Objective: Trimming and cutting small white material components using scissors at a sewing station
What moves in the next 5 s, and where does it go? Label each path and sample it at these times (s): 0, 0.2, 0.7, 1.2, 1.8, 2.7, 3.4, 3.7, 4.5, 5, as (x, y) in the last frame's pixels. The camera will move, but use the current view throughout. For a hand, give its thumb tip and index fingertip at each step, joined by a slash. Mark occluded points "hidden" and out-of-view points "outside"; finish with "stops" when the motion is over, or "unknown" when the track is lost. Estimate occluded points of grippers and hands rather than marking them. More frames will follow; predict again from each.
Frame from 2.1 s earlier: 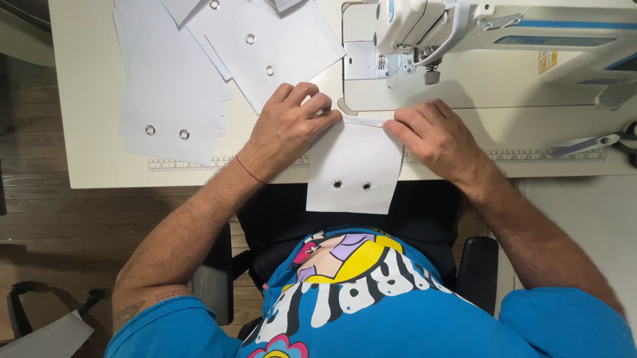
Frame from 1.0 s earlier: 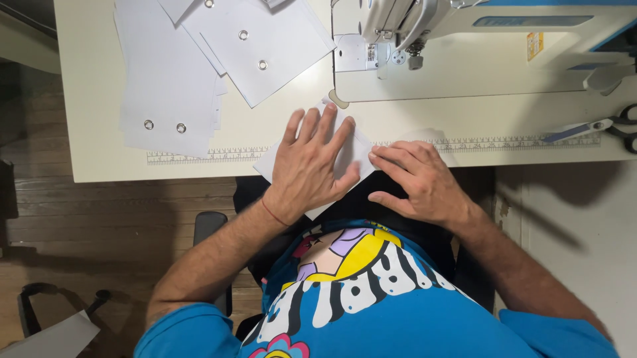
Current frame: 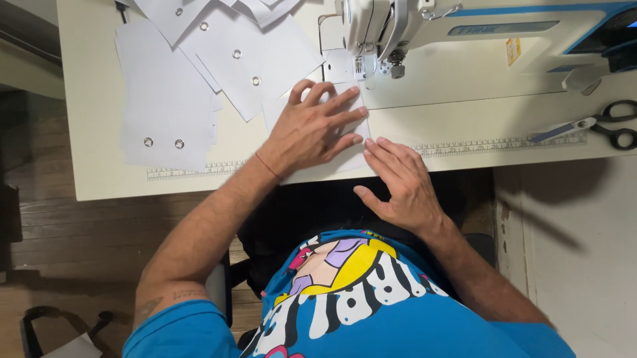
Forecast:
white fabric piece with two eyelets: (318, 131) (317, 113) (316, 109) (315, 110) (315, 111) (319, 104) (319, 104) (315, 99) (312, 80) (309, 71)
left hand: (362, 136)/(364, 113) (362, 127)/(364, 102) (360, 126)/(364, 96) (361, 132)/(364, 97) (365, 140)/(365, 111) (363, 164)/(373, 111) (360, 170)/(374, 111) (357, 160)/(370, 104) (352, 143)/(363, 96) (349, 133)/(357, 93)
right hand: (354, 188)/(364, 152) (346, 181)/(361, 142) (342, 179)/(359, 139) (341, 181)/(358, 137) (339, 183)/(358, 140) (507, 115)/(567, 78) (370, 169)/(382, 125) (348, 178)/(360, 132) (343, 169)/(359, 118) (342, 159)/(361, 109)

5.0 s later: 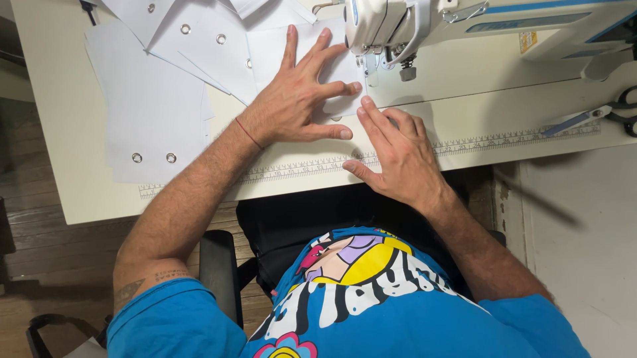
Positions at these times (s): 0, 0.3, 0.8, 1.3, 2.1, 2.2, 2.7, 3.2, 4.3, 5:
white fabric piece with two eyelets: (304, 72) (302, 65) (298, 56) (297, 43) (300, 29) (299, 31) (300, 28) (301, 32) (284, 22) (276, 30)
left hand: (351, 139)/(357, 92) (350, 131)/(355, 85) (340, 81)/(339, 77) (337, 69)/(335, 61) (335, 55)/(336, 45) (335, 58)/(338, 47) (336, 53)/(337, 43) (338, 57)/(339, 46) (325, 38)/(324, 18) (302, 40)/(302, 8)
right hand: (344, 164)/(362, 110) (342, 158)/(362, 105) (339, 152)/(361, 92) (340, 148)/(361, 87) (522, 105)/(573, 71) (525, 106)/(570, 71) (522, 103)/(596, 64) (526, 99)/(571, 72) (534, 121)/(571, 100) (472, 129)/(496, 108)

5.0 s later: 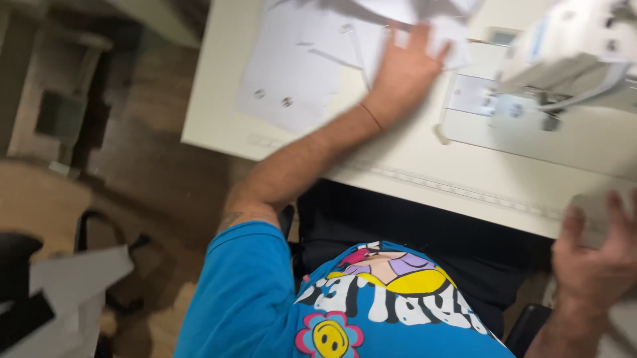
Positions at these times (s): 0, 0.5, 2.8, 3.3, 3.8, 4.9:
white fabric piece with two eyelets: (413, 50) (408, 60) (404, 60) (390, 63) (372, 102) (376, 110)
black-handled scissors: outside outside outside outside outside (442, 129)
stack of white fabric pieces with eyelets: (289, 65) (277, 76) (246, 61) stops
left hand: (435, 66)/(447, 39) (332, 103)/(297, 66) (458, 52)/(460, 51) (431, 52)/(448, 49) (428, 80)/(429, 63) (419, 84)/(428, 72)
right hand: (577, 206)/(612, 196) (400, 187)/(406, 164) unknown

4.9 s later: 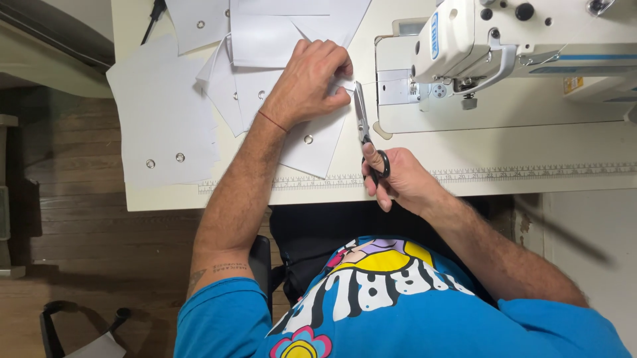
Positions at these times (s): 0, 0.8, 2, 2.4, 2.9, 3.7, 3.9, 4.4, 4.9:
white fabric piece with two eyelets: (309, 124) (297, 144) (301, 274) (302, 243) outside outside outside (255, 335) (208, 354)
black-handled scissors: (365, 137) (403, 168) (373, 192) (365, 212) (338, 294) (320, 287) (320, 284) (323, 277) (321, 275)
left hand: (339, 90)/(343, 77) (317, 69)/(316, 75) (314, 191)/(293, 189) (321, 214)/(315, 210) (273, 277)/(270, 265) (276, 279)/(275, 267) (275, 279)/(275, 266) (255, 289)/(248, 290) (296, 212)/(289, 209)
right hand: (365, 144)/(366, 177) (404, 197)/(416, 201) (378, 207)/(388, 201) (377, 221)/(380, 205) (396, 278)/(396, 259) (373, 278)/(383, 262) (369, 277)/(383, 264) (374, 261)/(386, 248) (365, 246)/(389, 244)

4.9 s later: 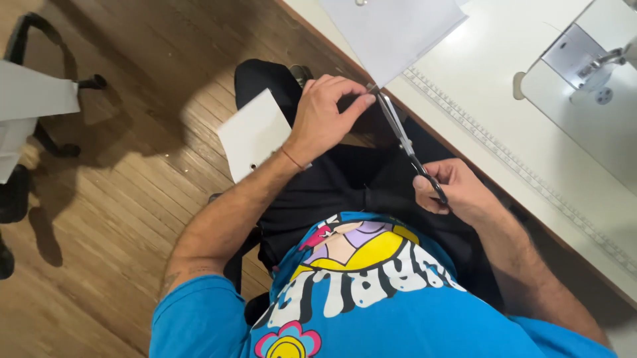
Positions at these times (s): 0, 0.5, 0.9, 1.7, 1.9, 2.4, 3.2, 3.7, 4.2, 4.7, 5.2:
left hand: (373, 100)/(365, 93) (371, 106)/(362, 107) (371, 118)/(365, 119) (371, 120)/(365, 120) (369, 120)/(363, 121) (339, 118)/(338, 117) (337, 118)/(335, 116) (338, 118)/(335, 117) (337, 119)/(335, 117) (337, 119)/(335, 117) (314, 134)/(324, 102)
right hand: (407, 179)/(425, 197) (408, 176)/(427, 193) (405, 173)/(426, 188) (409, 178)/(431, 192) (408, 180)/(430, 193) (417, 191)/(439, 201) (401, 180)/(421, 192) (403, 181)/(419, 193) (402, 183)/(417, 193) (400, 183)/(415, 192) (401, 194)/(415, 198)

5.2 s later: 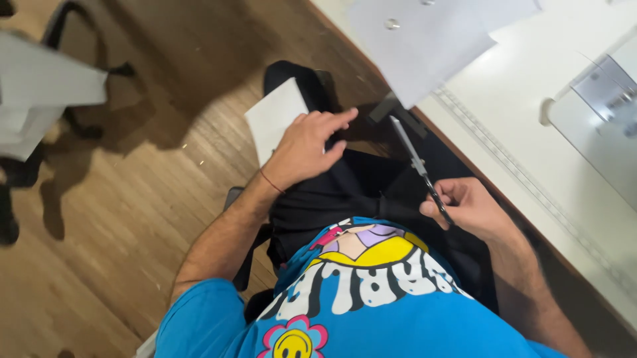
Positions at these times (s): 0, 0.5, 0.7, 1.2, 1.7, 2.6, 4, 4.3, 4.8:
white fabric piece with two eyelets: (279, 121) (283, 131) (288, 136) (294, 114) (315, 133) (267, 205) (334, 190) stops
black-handled scissors: (420, 167) (372, 147) (366, 142) (360, 161) (370, 163) (345, 165) (373, 191) (393, 200) (417, 182)
white fabric piece with two eyelets: (423, 43) (423, 43) (423, 43) (423, 43) (423, 43) (423, 43) (423, 43) (423, 43) (397, 59)
left hand: (337, 141)/(350, 111) (283, 95)/(274, 82) (286, 98)/(282, 91) (298, 132)/(293, 122) (304, 135)/(301, 129) (245, 206)/(257, 194) (286, 206)/(264, 181) (367, 96)/(409, 55) (391, 48)/(393, 33)
right hand: (418, 208)/(431, 213) (373, 188)/(386, 187) (363, 184)/(378, 183) (357, 209)/(378, 197) (368, 205)/(387, 198) (318, 225)/(331, 188) (367, 229)/(380, 225) (383, 226)/(395, 223) (395, 225)/(407, 218)

